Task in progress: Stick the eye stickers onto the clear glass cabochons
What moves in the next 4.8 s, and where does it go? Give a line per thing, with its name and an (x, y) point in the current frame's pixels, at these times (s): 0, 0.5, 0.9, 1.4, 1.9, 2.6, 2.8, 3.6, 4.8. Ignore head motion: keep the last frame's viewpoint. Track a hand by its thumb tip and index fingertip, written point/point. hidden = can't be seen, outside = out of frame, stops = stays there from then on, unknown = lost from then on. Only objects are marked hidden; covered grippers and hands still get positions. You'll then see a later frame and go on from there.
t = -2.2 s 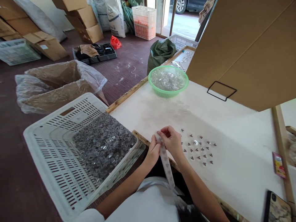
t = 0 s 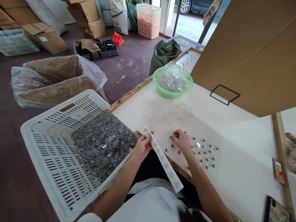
white strip of eye stickers: (161, 157) (143, 169) (142, 129) (132, 134) (127, 137) (127, 136) (128, 135) (130, 132) (137, 125)
left hand: (153, 136)/(153, 132) (163, 141)/(166, 139) (162, 137)/(163, 134) (152, 136)/(152, 136) (145, 139)/(146, 139) (145, 138)/(146, 139) (146, 137)/(147, 138) (150, 135)/(151, 137) (153, 131)/(154, 130)
right hand: (174, 137)/(174, 136) (169, 137)/(165, 139) (168, 139)/(168, 137) (161, 135)/(159, 138) (150, 126)/(151, 127) (160, 131)/(160, 133) (163, 132)/(162, 133) (160, 134)/(159, 132) (173, 122)/(174, 124)

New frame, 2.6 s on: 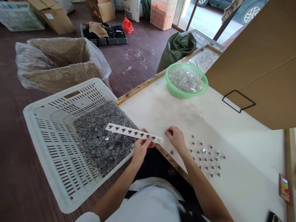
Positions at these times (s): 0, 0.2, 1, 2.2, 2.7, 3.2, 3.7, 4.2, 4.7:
white strip of eye stickers: (134, 133) (135, 132) (138, 130) (146, 122) (146, 122) (146, 122) (147, 122) (149, 124) (152, 126)
small dark eye sticker: hidden hidden hidden (180, 124) (178, 126) (179, 127) (179, 132) hidden hidden
small dark eye sticker: hidden hidden hidden hidden hidden (161, 130) (162, 130) (164, 131) (186, 124)
left hand: (153, 138)/(153, 138) (154, 137)/(154, 138) (159, 136)/(158, 137) (162, 131)/(162, 130) stops
right hand: (167, 132)/(167, 133) (170, 133)/(169, 133) (169, 135)/(168, 133) (181, 124)/(182, 125) (181, 125)/(180, 127) (182, 127)/(183, 125) (182, 131)/(180, 129) (167, 133)/(165, 132) (187, 126)/(186, 127)

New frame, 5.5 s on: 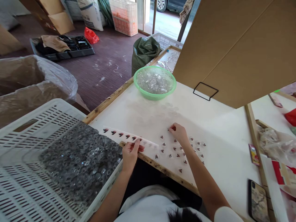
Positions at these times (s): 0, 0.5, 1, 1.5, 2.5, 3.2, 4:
white strip of eye stickers: (129, 138) (139, 129) (130, 137) (128, 142) (128, 139) (134, 140) (133, 140)
small dark eye sticker: hidden hidden (141, 137) (137, 126) hidden (134, 128) (134, 128)
left hand: (140, 140)/(141, 139) (147, 131)/(148, 132) (134, 138)/(137, 139) (128, 143)/(132, 143) (129, 141)/(131, 142) (129, 140)/(132, 142) (128, 140)/(133, 140)
right hand: (170, 129)/(171, 130) (173, 131)/(171, 131) (145, 137)/(142, 139) (140, 126)/(141, 126) (133, 133)/(133, 133) (135, 141)/(136, 140) (137, 140)/(137, 140)

